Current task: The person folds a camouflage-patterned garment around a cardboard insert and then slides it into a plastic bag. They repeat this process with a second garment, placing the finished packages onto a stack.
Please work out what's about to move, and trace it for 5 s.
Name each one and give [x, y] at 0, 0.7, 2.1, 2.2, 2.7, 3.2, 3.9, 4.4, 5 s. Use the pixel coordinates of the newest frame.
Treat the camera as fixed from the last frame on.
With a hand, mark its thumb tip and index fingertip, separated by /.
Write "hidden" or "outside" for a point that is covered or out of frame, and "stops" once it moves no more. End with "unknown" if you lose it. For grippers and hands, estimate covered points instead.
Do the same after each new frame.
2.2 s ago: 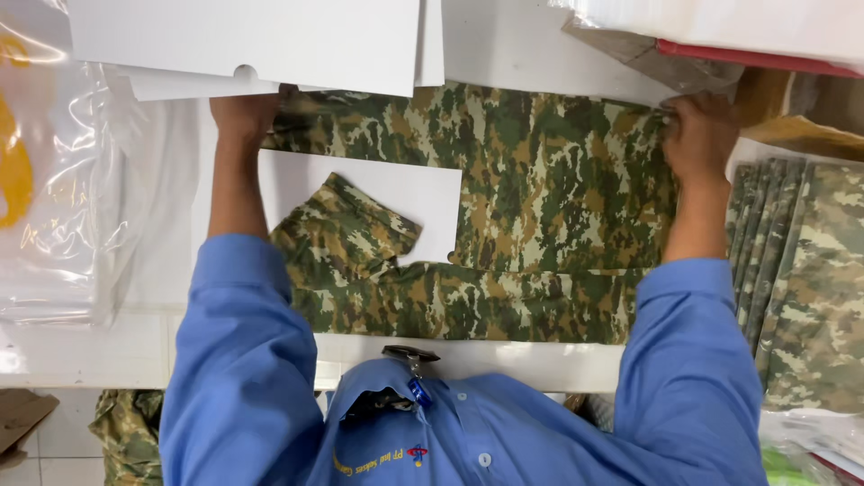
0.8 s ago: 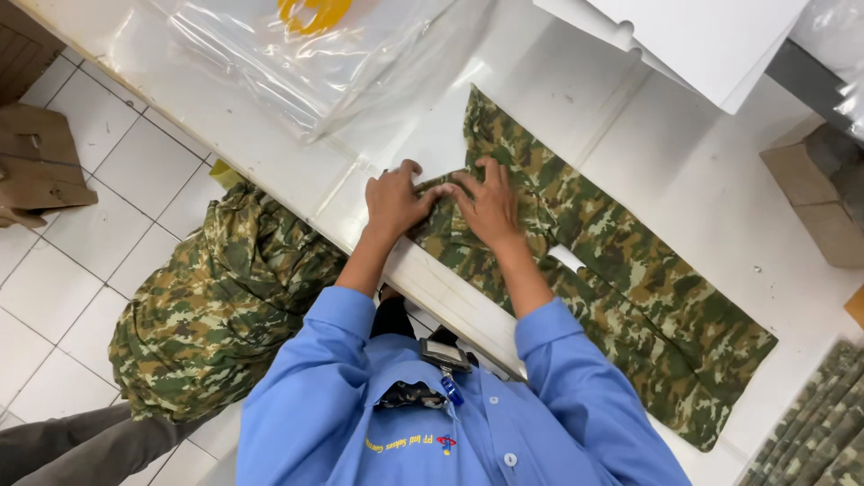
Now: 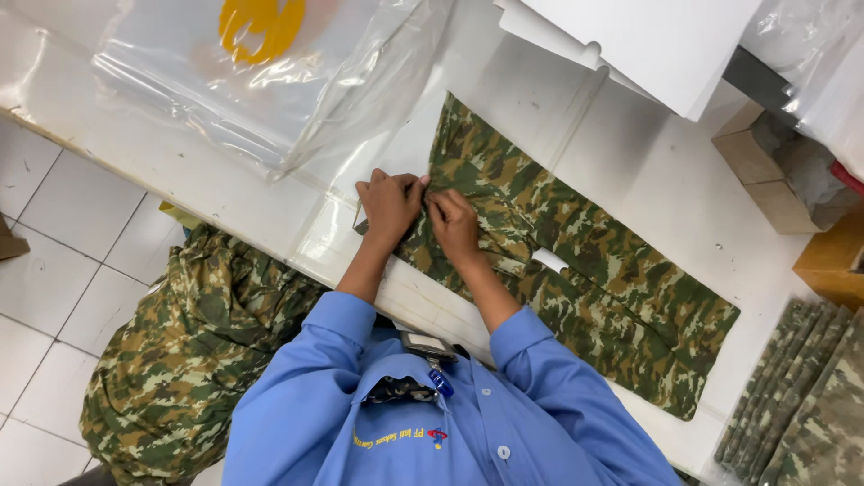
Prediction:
camouflage shirt: [556, 267] [548, 272] [509, 237] [504, 240] [519, 264] [542, 281] [471, 232] [465, 207] [458, 213]
white cardboard insert: [409, 151] [409, 151] [409, 151] [409, 151] [409, 151] [409, 151] [409, 151] [409, 151] [384, 153]
small clear plastic clip: hidden hidden [417, 177] [417, 177] [427, 192] [427, 192] [427, 192] hidden hidden
left hand: [427, 193]/[422, 199] [428, 188]/[420, 185] [422, 199]/[406, 190] [420, 197]/[404, 191] [423, 201]/[411, 197] [499, 270]/[485, 224] [338, 228]/[366, 215] [391, 220]/[376, 212] [363, 223]/[358, 234]
right hand: [432, 208]/[428, 207] [819, 174]/[854, 171] [419, 182]/[416, 177] [420, 180]/[418, 178] [476, 187]/[432, 187] [682, 343]/[698, 356] [468, 181]/[517, 125] [487, 210]/[505, 186] [444, 115]/[448, 113]

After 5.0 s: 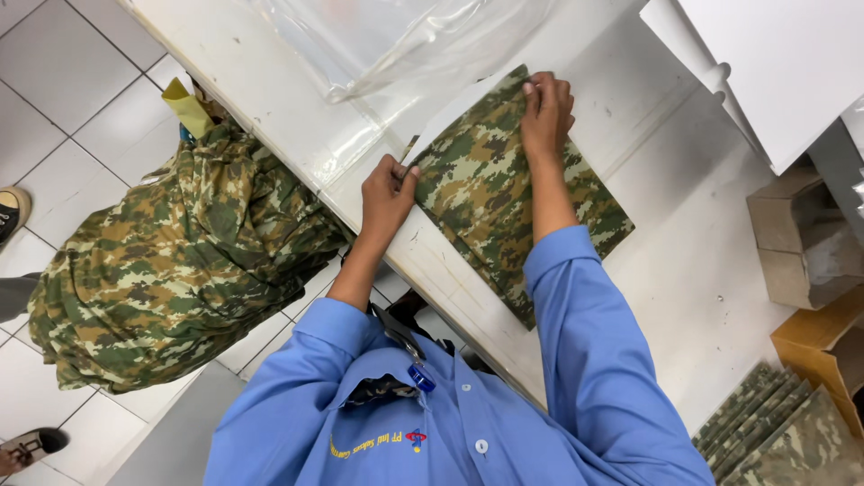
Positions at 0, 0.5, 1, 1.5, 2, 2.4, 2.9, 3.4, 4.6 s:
camouflage shirt: [510, 196] [541, 192] [565, 210] [568, 212] [581, 216] stops
white cardboard insert: [456, 111] [429, 209] [501, 296] [496, 298] [503, 303] stops
left hand: [416, 177]/[406, 187] [489, 139]/[482, 113] [494, 242]/[473, 229] [484, 234]/[466, 228] [671, 271]/[652, 261] [688, 292]/[670, 284] [735, 312]/[717, 307] outside outside
right hand: [529, 91]/[532, 90] [457, 191]/[474, 152] [597, 327]/[596, 317] [543, 325]/[561, 328] outside outside outside outside outside

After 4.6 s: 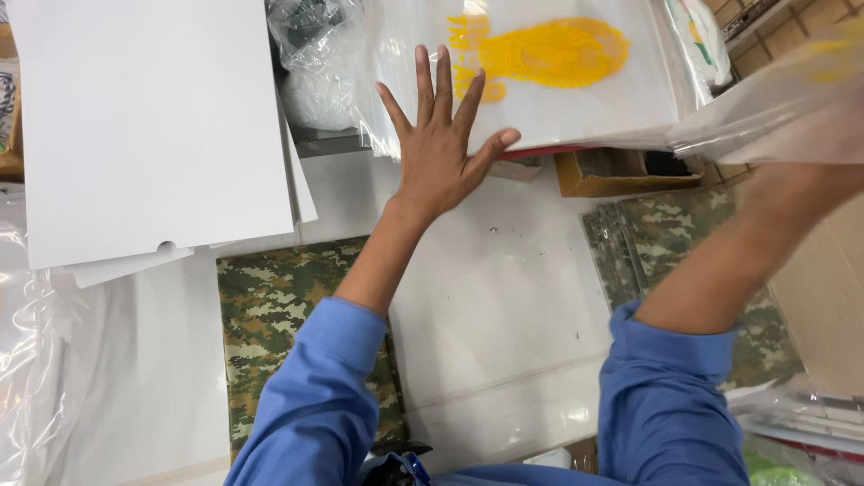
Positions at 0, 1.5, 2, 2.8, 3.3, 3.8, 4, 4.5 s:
clear plastic bag with yellow logo: [803, 94] [199, 419] [229, 403] [267, 397] [357, 256] [374, 210] [376, 230] [350, 255]
left hand: [514, 143]/[485, 75] [292, 414]/[287, 407] [290, 409]/[293, 404] [189, 394]/[221, 384] [265, 346]/[282, 326] [245, 278]/[241, 281] [258, 284]/[234, 261] [239, 295]/[229, 264]
right hand: [860, 94]/[862, 56] [286, 425]/[288, 420] [324, 390]/[338, 381] [369, 351]/[404, 330] [404, 321]/[402, 299] [382, 239]/[393, 240] [400, 289]/[403, 290] [402, 360]/[393, 356]

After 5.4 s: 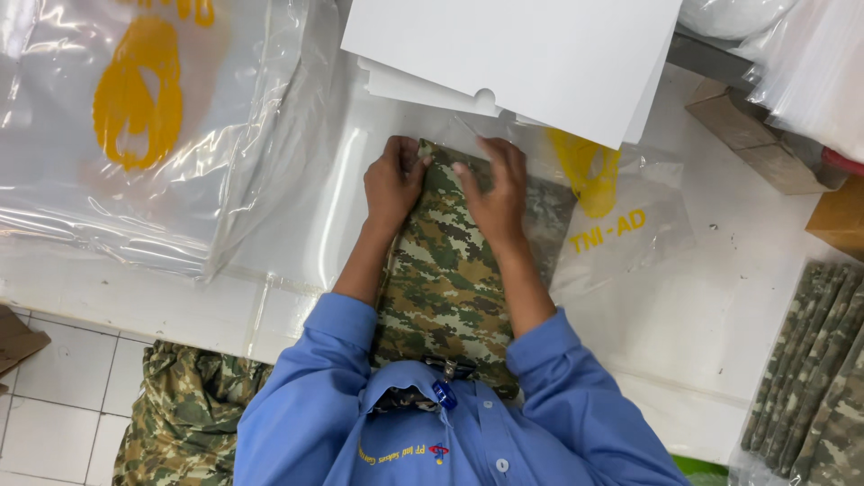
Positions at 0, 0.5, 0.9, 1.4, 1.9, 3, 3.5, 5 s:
camouflage shirt: [462, 263] [475, 281] [481, 281] [475, 265] [470, 267] [476, 292] [487, 295] [520, 292]
clear plastic bag with yellow logo: [574, 182] [577, 173] [562, 164] [535, 136] [520, 136] [515, 182] [511, 174] [524, 293]
left hand: [430, 162]/[415, 152] [458, 164]/[454, 164] [435, 170]/[428, 167] [407, 196]/[416, 192] [412, 199]/[409, 192] [405, 281]/[410, 271] [414, 272]/[427, 266] [402, 445]/[423, 430]
right hand: [464, 166]/[487, 148] [455, 149]/[448, 158] [456, 204]/[449, 191] [588, 172]/[582, 157] [639, 182]/[659, 159] [554, 272]/[560, 264] [570, 218]/[582, 217] [543, 431]/[536, 414]

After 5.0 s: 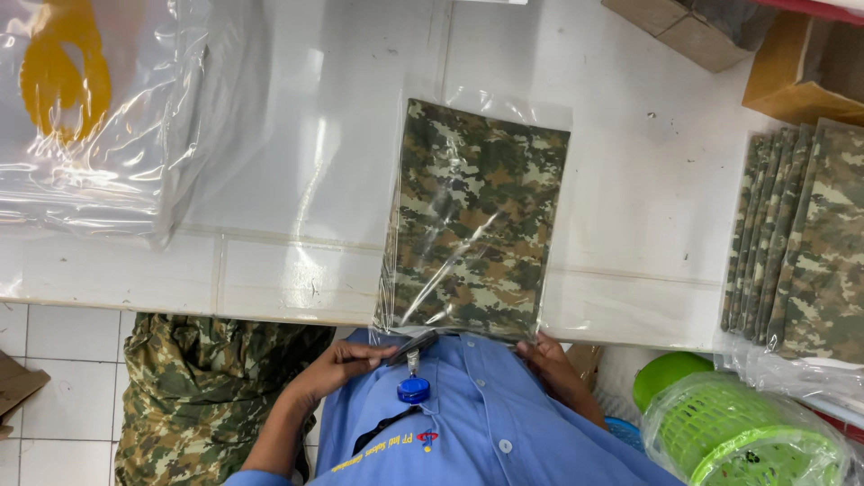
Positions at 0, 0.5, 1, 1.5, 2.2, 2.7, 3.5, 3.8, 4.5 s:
camouflage shirt: [475, 220] [459, 187] [448, 98] [448, 122] outside [840, 241] hidden hidden hidden
white cardboard insert: hidden [460, 306] [469, 209] [509, 218] outside outside hidden hidden hidden
clear plastic bag with yellow logo: [475, 216] [459, 195] [450, 115] [458, 139] outside [845, 255] hidden hidden hidden
camouflage shirt: [203, 398] [203, 398] [203, 398] [203, 398] [203, 398] [203, 398] [203, 398] [203, 398] [183, 414]
left hand: [376, 373]/[395, 357] [416, 273]/[403, 253] [416, 229]/[401, 206] [450, 266]/[447, 244] [842, 256]/[794, 203] [786, 232]/[782, 210] [444, 366]/[445, 346] [289, 438]/[274, 433] outside
right hand: [521, 350]/[514, 338] [539, 288]/[543, 269] [541, 204]/[559, 184] [542, 229]/[519, 230] outside [856, 324]/outside [555, 163]/[568, 143] [277, 367]/[264, 358] [194, 308]/[197, 297]

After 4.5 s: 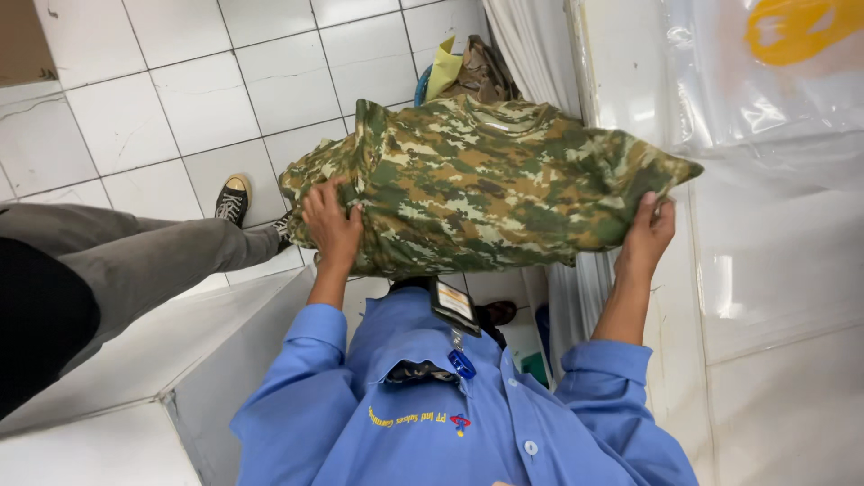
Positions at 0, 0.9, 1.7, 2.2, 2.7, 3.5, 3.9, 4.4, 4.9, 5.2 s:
camouflage shirt: [473, 189] [462, 190] [569, 311] outside outside [733, 460] [725, 384] [725, 365] [675, 334] [671, 344]
left hand: [361, 208]/[345, 190] [376, 211]/[359, 206] [667, 176]/[632, 189] outside outside outside outside [719, 337]/[760, 320] outside outside
right hand: [653, 200]/[659, 197] [608, 279]/[594, 295] outside outside outside outside [741, 337]/[742, 306] outside outside outside

